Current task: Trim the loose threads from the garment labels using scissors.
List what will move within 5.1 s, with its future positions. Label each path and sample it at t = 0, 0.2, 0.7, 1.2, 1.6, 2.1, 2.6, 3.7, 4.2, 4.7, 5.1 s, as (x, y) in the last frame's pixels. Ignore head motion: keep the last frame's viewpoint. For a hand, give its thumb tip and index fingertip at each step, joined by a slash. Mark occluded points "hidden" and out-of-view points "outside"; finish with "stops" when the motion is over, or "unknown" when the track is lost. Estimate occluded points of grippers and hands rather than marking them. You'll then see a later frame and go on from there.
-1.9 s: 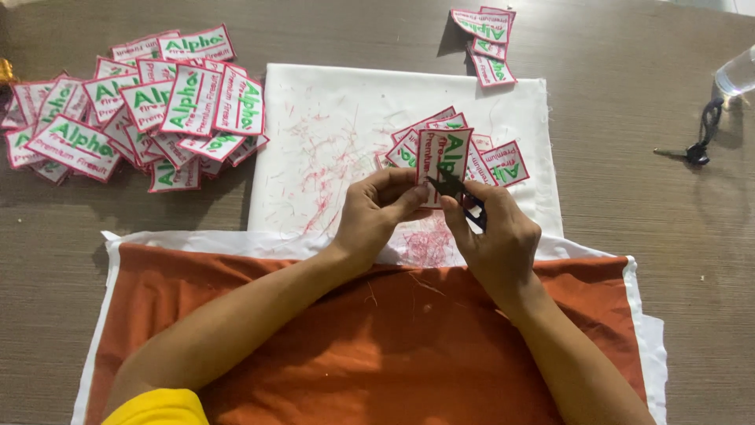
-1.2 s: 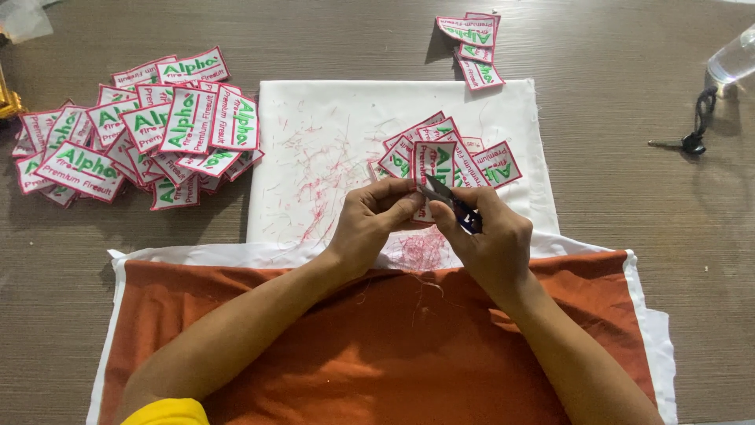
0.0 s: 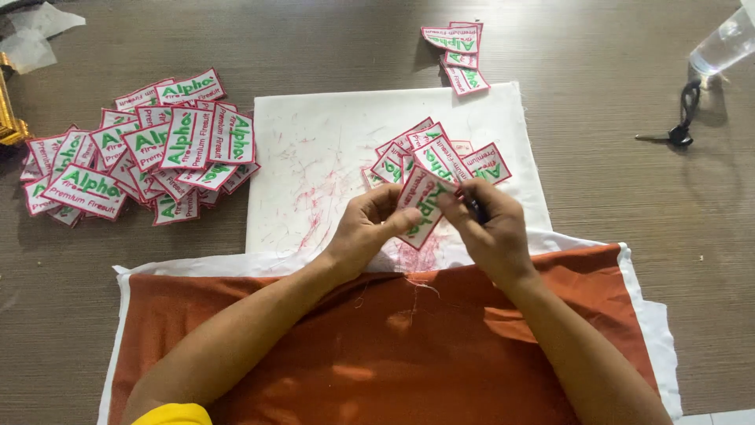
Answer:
red-bordered Alpha garment label: (423, 207) (421, 202) (415, 179) (423, 186) (420, 190) (419, 186) (432, 185) (396, 157) (396, 156) (428, 193) (430, 228)
black thread snip scissors: (473, 205) (477, 205) (459, 191) (446, 196) (451, 197) (469, 201) (428, 222) (519, 199) (503, 205) (486, 210) (487, 210)
left hand: (425, 214)/(424, 195) (387, 172)/(397, 169) (400, 190)/(407, 174) (408, 197)/(413, 174) (414, 206)/(413, 176) (397, 196)/(409, 176) (412, 200)/(423, 187) (401, 193)/(398, 174) (405, 190)/(399, 175) (419, 214)/(391, 173) (423, 208)/(424, 196)
right hand: (445, 198)/(447, 200) (453, 193)/(453, 195) (443, 195)/(460, 178) (429, 200)/(445, 184) (433, 199)/(452, 186) (444, 202)/(471, 185) (441, 210)/(429, 202) (491, 172)/(477, 210) (450, 225)/(444, 222) (455, 189)/(451, 191) (450, 190)/(452, 185)

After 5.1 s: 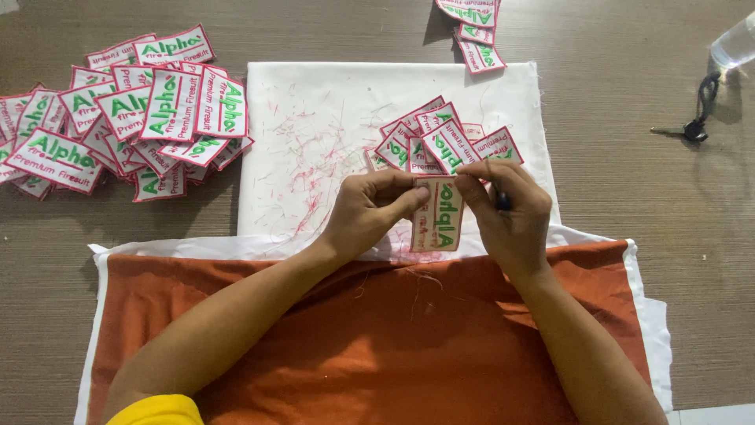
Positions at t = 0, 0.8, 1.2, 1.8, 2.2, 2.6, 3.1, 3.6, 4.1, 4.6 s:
red-bordered Alpha garment label: (436, 214) (414, 208) (421, 218) (481, 158) (477, 161) (459, 163) (469, 149) (439, 175) (437, 205) (434, 219)
black thread snip scissors: (500, 197) (468, 194) (474, 198) (545, 159) (533, 159) (516, 166) (526, 168) (486, 188) (461, 199) (462, 202)
left hand: (430, 192)/(432, 179) (402, 184)/(405, 156) (414, 195)/(420, 157) (444, 227)/(448, 233) (409, 168)/(422, 150) (433, 196)/(430, 171) (419, 180)/(415, 162) (412, 177)/(408, 164) (407, 189)/(420, 177) (414, 193)/(425, 182)
right hand: (462, 174)/(463, 169) (445, 195)/(466, 183) (451, 189)/(467, 186) (523, 145)/(514, 164) (513, 148)/(509, 169) (495, 153)/(490, 168) (509, 159)/(500, 165) (453, 188)/(479, 170) (439, 206)/(461, 186) (440, 206)/(464, 187)

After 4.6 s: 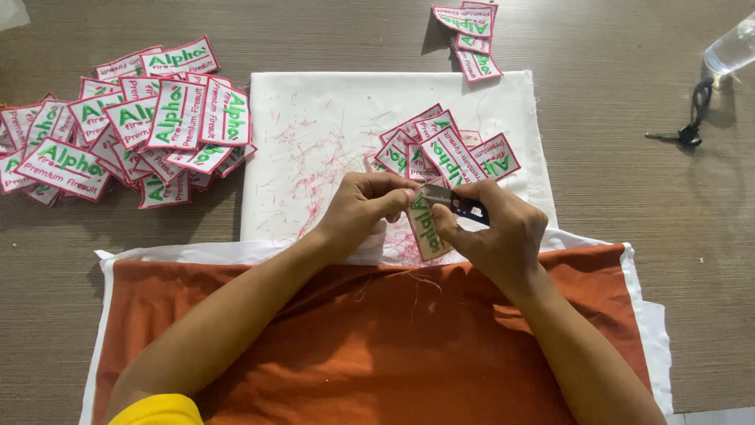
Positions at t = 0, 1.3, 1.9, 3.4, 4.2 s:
red-bordered Alpha garment label: (431, 221) (442, 214) (423, 200) (417, 218) (488, 138)
black thread snip scissors: (458, 204) (480, 204) (475, 196) (458, 195) (549, 180)
left hand: (410, 196)/(421, 184) (412, 180)/(413, 171) (418, 182)/(416, 166) (419, 190)/(423, 181) (411, 180)/(428, 209)
right hand: (437, 208)/(459, 189) (439, 197)/(448, 205) (454, 194)/(472, 183) (436, 197)/(460, 188) (530, 154)/(522, 158)

